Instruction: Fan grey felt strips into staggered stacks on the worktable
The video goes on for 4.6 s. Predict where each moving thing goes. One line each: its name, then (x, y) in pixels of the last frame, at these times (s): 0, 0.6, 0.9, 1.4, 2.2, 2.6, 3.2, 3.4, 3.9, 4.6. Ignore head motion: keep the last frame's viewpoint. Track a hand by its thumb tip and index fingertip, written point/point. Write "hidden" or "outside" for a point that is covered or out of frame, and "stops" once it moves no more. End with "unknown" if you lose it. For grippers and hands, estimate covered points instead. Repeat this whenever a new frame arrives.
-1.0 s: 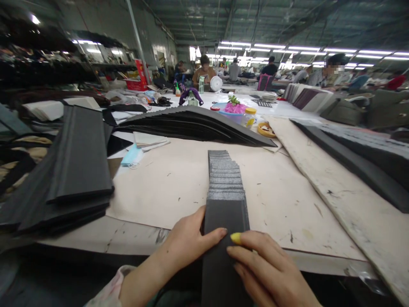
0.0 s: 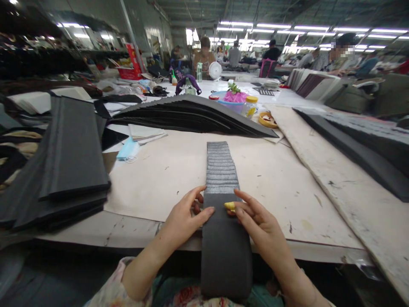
left hand: (211, 208)/(206, 188) (209, 206)/(207, 188) (212, 196)/(213, 179) (218, 200)/(236, 171) (228, 202)/(227, 197) (229, 207)/(229, 199) (232, 201)/(238, 200) (232, 204)/(238, 200) (232, 209)/(238, 204) (219, 207)/(221, 198)
right hand: (237, 211)/(233, 194) (233, 227)/(220, 216) (235, 229)/(220, 220) (234, 229)/(219, 223) (231, 231)/(219, 219) (227, 237)/(219, 231) (227, 235)/(219, 230) (228, 236)/(221, 231) (228, 234)/(221, 232) (229, 208)/(223, 195)

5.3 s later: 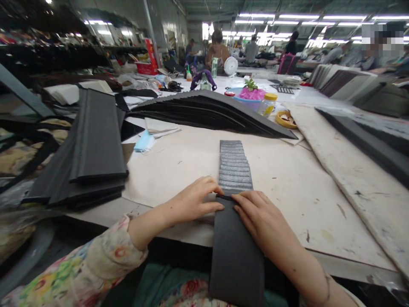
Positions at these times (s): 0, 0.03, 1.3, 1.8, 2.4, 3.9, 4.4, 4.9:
left hand: (223, 208)/(224, 198) (223, 208)/(224, 198) (227, 189)/(224, 193) (251, 194)/(264, 187) (244, 193)/(251, 195) (227, 205)/(232, 195) (224, 208)/(227, 199) (217, 185)/(221, 183)
right hand: (237, 209)/(230, 198) (237, 209)/(229, 198) (232, 223)/(229, 204) (234, 224)/(228, 205) (236, 223)/(229, 206) (233, 208)/(232, 194) (237, 208)/(235, 199) (241, 209)/(241, 199)

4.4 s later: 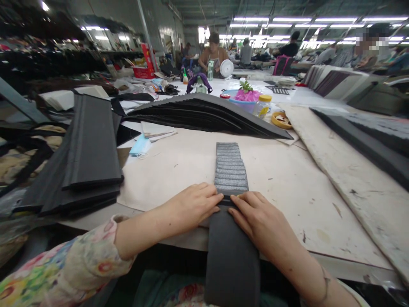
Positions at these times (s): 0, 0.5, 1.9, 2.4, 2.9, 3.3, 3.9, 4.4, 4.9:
left hand: (219, 211)/(223, 202) (212, 188)/(216, 186) (240, 192)/(247, 192) (242, 200)/(243, 203) (225, 199)/(230, 191) (225, 199)/(227, 195) (212, 200)/(221, 197) (216, 183)/(220, 181) (234, 175)/(232, 177)
right hand: (232, 211)/(230, 202) (236, 212)/(237, 201) (240, 213)/(239, 202) (245, 212)/(239, 203) (236, 204)/(238, 194) (228, 204)/(227, 193) (231, 205)/(234, 202) (232, 206)/(233, 199) (236, 208)/(235, 195)

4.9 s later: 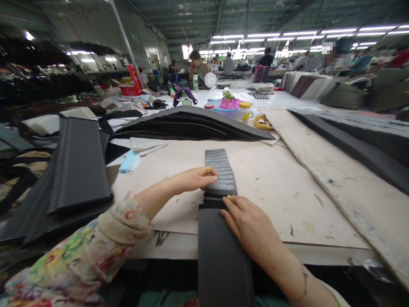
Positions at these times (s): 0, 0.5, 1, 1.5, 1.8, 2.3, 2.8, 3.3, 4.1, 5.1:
left hand: (219, 180)/(219, 182) (225, 189)/(234, 184) (228, 192)/(233, 194) (216, 192)/(223, 190) (209, 193)/(215, 191) (204, 198)/(214, 197) (201, 183)/(205, 182) (213, 178)/(210, 181) (224, 186)/(230, 184) (220, 192)/(225, 186)
right hand: (224, 211)/(222, 199) (225, 211)/(222, 200) (226, 210)/(223, 203) (226, 201)/(225, 201) (220, 196)/(220, 187) (219, 198)/(219, 199) (220, 199)/(218, 197) (221, 200)/(219, 195) (224, 200)/(220, 197) (226, 197)/(227, 177)

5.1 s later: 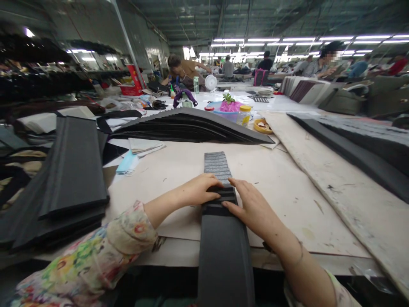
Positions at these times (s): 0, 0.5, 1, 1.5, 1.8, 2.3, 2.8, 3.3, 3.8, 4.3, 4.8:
left hand: (219, 196)/(224, 190) (215, 198)/(218, 193) (205, 198)/(212, 194) (204, 183)/(207, 182) (211, 181)/(209, 182) (225, 185)/(234, 177) (224, 184)/(231, 185) (227, 190)/(229, 192) (222, 188)/(226, 186) (211, 192)/(214, 184) (206, 193)/(212, 189)
right hand: (226, 202)/(227, 181) (216, 199)/(215, 190) (219, 199)/(220, 198) (219, 198)/(218, 195) (221, 198)/(220, 198) (221, 199)/(221, 200) (223, 199)/(221, 199) (227, 199)/(222, 200) (228, 191)/(224, 176) (217, 193)/(215, 185) (220, 193)/(220, 191)

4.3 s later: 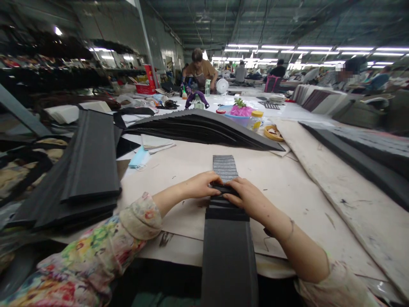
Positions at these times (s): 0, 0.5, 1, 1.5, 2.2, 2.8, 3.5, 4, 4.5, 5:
left hand: (219, 194)/(223, 186) (215, 194)/(221, 191) (213, 179)/(218, 177) (223, 179)/(222, 180) (230, 186)/(234, 186) (234, 187)/(238, 191) (231, 187)/(238, 187) (216, 186)/(224, 184) (217, 189)/(221, 189) (207, 176)/(214, 176)
right hand: (225, 195)/(223, 187) (228, 196)/(228, 194) (232, 195)/(231, 194) (233, 194)/(231, 192) (238, 196)/(233, 198) (239, 198)/(233, 199) (242, 186)/(235, 173) (228, 190)/(226, 185) (227, 191)/(225, 191) (227, 190)/(225, 192)

